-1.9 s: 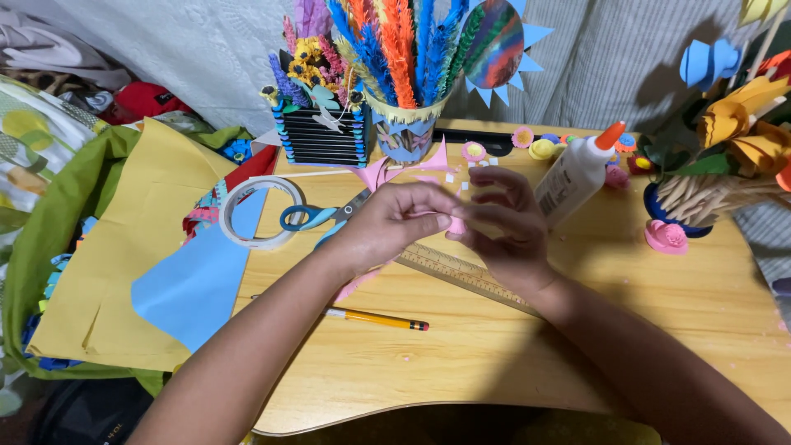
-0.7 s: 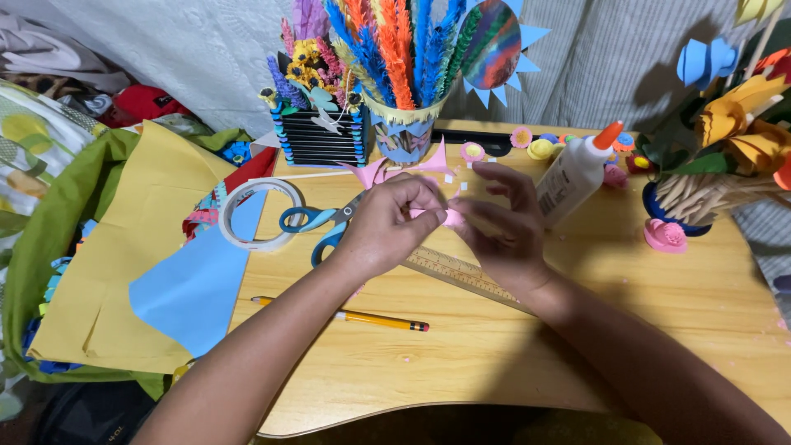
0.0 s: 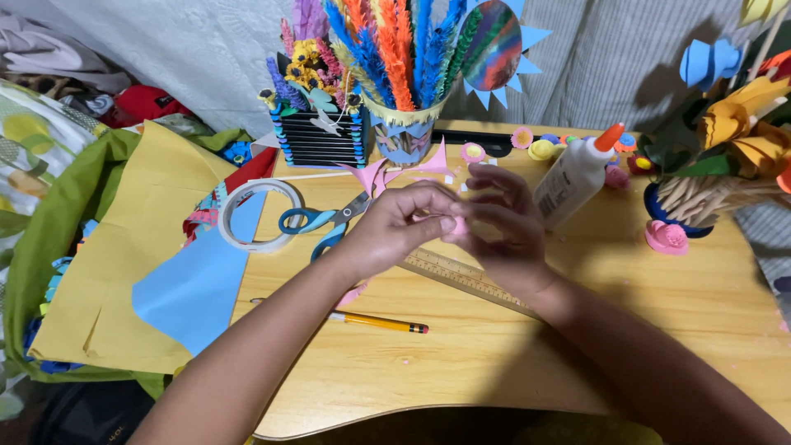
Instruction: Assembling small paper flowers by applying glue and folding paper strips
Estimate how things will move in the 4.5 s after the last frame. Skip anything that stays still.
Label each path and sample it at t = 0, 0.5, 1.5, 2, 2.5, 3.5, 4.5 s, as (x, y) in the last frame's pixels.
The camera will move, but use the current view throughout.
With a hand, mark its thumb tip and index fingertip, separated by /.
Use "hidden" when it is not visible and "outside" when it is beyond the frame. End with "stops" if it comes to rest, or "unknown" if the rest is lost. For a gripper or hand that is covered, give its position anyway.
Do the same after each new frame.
coiled pink paper strip: (456, 227) (443, 218) (451, 219) (458, 218) (450, 212) (453, 214) (457, 225)
left hand: (455, 225)/(463, 220) (459, 222)/(456, 214) (439, 215)/(439, 216) (459, 209)/(469, 206) (454, 208)/(452, 204) (441, 222)/(441, 220) (456, 227)/(461, 217)
right hand: (443, 224)/(452, 206) (453, 215)/(456, 206) (446, 214)/(453, 203) (443, 227)/(453, 202) (450, 214)/(452, 199) (456, 207)/(457, 205) (446, 219)/(459, 190)

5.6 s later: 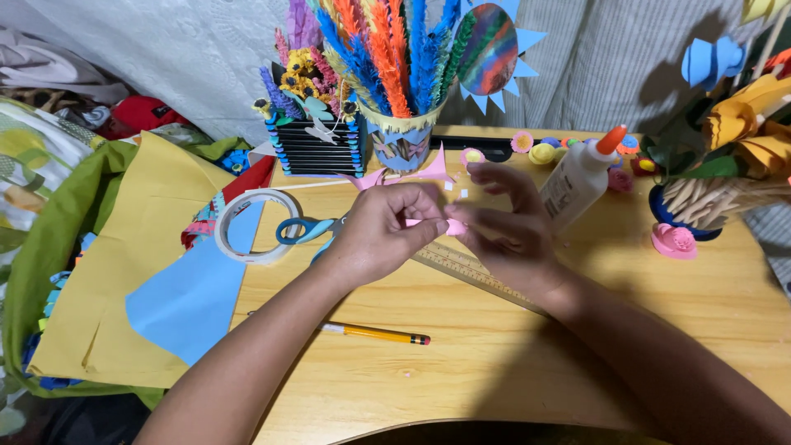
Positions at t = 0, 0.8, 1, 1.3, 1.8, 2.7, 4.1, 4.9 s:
left hand: (442, 230)/(440, 228) (453, 225)/(461, 217) (457, 223)/(457, 211) (463, 228)/(463, 216) (448, 230)/(443, 229) (454, 222)/(462, 213) (449, 223)/(453, 217) (463, 227)/(464, 215)
right hand: (455, 219)/(453, 212) (445, 227)/(448, 203) (454, 221)/(451, 206) (463, 215)/(454, 210) (453, 217)/(453, 209) (441, 230)/(451, 196) (446, 228)/(453, 213) (459, 218)/(452, 209)

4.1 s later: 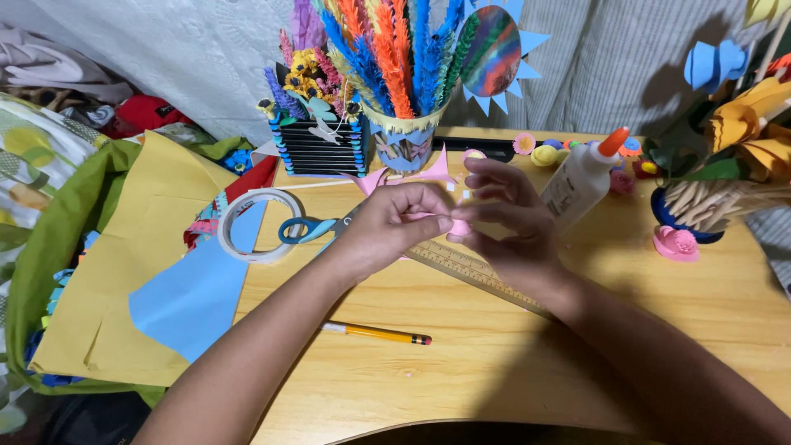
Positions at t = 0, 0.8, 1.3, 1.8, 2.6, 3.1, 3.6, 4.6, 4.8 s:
left hand: (452, 223)/(456, 218) (466, 227)/(467, 216) (445, 225)/(442, 223) (441, 223)/(441, 224) (458, 228)/(469, 221) (458, 227)/(458, 219) (440, 227)/(436, 230) (457, 232)/(457, 222) (461, 231)/(462, 221)
right hand: (448, 229)/(455, 214) (462, 219)/(455, 209) (455, 218)/(457, 209) (450, 229)/(451, 217) (444, 238)/(450, 206) (457, 220)/(456, 212) (457, 224)/(452, 215) (454, 232)/(453, 215) (460, 227)/(450, 216)

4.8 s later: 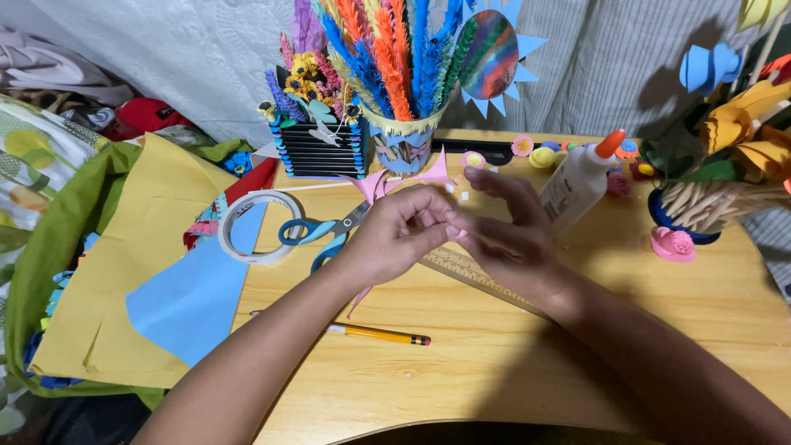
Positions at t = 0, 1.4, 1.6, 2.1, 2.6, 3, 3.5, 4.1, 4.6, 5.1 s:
left hand: (460, 231)/(460, 221) (461, 227)/(470, 220) (466, 234)/(464, 221) (453, 226)/(451, 216) (434, 223)/(436, 221) (442, 230)/(448, 222) (456, 237)/(470, 219) (462, 229)/(463, 212) (446, 230)/(442, 225) (439, 229)/(439, 227)
right hand: (459, 227)/(449, 216) (449, 229)/(457, 203) (454, 221)/(455, 209) (459, 222)/(457, 215) (457, 221)/(454, 217) (452, 233)/(449, 228) (447, 232)/(456, 198) (463, 220)/(454, 216) (461, 215)/(454, 210) (457, 224)/(449, 218)

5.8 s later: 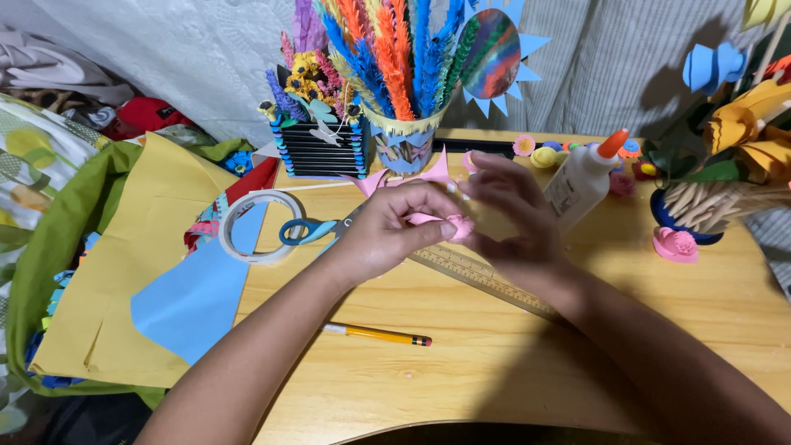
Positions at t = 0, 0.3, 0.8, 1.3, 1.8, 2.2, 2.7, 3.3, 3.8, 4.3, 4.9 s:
left hand: (455, 231)/(462, 217) (468, 239)/(466, 222) (451, 232)/(448, 229) (445, 233)/(444, 232) (458, 236)/(468, 220) (466, 238)/(464, 222) (446, 237)/(437, 233) (442, 242)/(441, 238) (460, 240)/(465, 224) (461, 235)/(462, 219) (437, 231)/(433, 230)
right hand: (449, 229)/(459, 191) (465, 220)/(457, 216) (463, 215)/(458, 213) (458, 227)/(452, 222) (447, 232)/(451, 208) (463, 220)/(456, 222) (465, 219)/(455, 216) (456, 239)/(457, 231) (454, 222)/(467, 190) (465, 218)/(455, 216) (463, 216)/(452, 214)

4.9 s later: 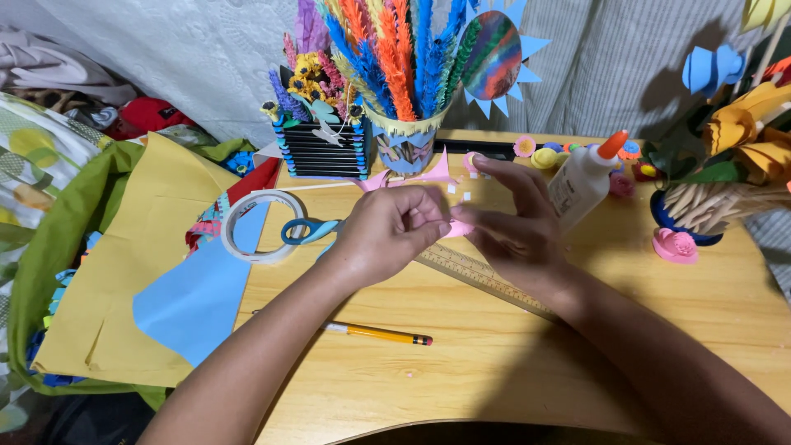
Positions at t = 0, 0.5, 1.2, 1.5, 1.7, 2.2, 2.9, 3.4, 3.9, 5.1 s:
left hand: (439, 230)/(436, 229) (446, 231)/(441, 228) (460, 229)/(463, 216) (469, 232)/(469, 222) (457, 227)/(456, 217) (445, 231)/(442, 230) (457, 234)/(462, 221) (453, 234)/(449, 227) (444, 234)/(444, 233) (458, 230)/(458, 226)
right hand: (465, 215)/(454, 213) (456, 233)/(456, 226) (459, 225)/(460, 206) (466, 219)/(457, 217) (462, 217)/(460, 213) (462, 223)/(454, 220) (457, 231)/(454, 216) (461, 218)/(459, 215) (460, 231)/(455, 227) (452, 226)/(449, 211)

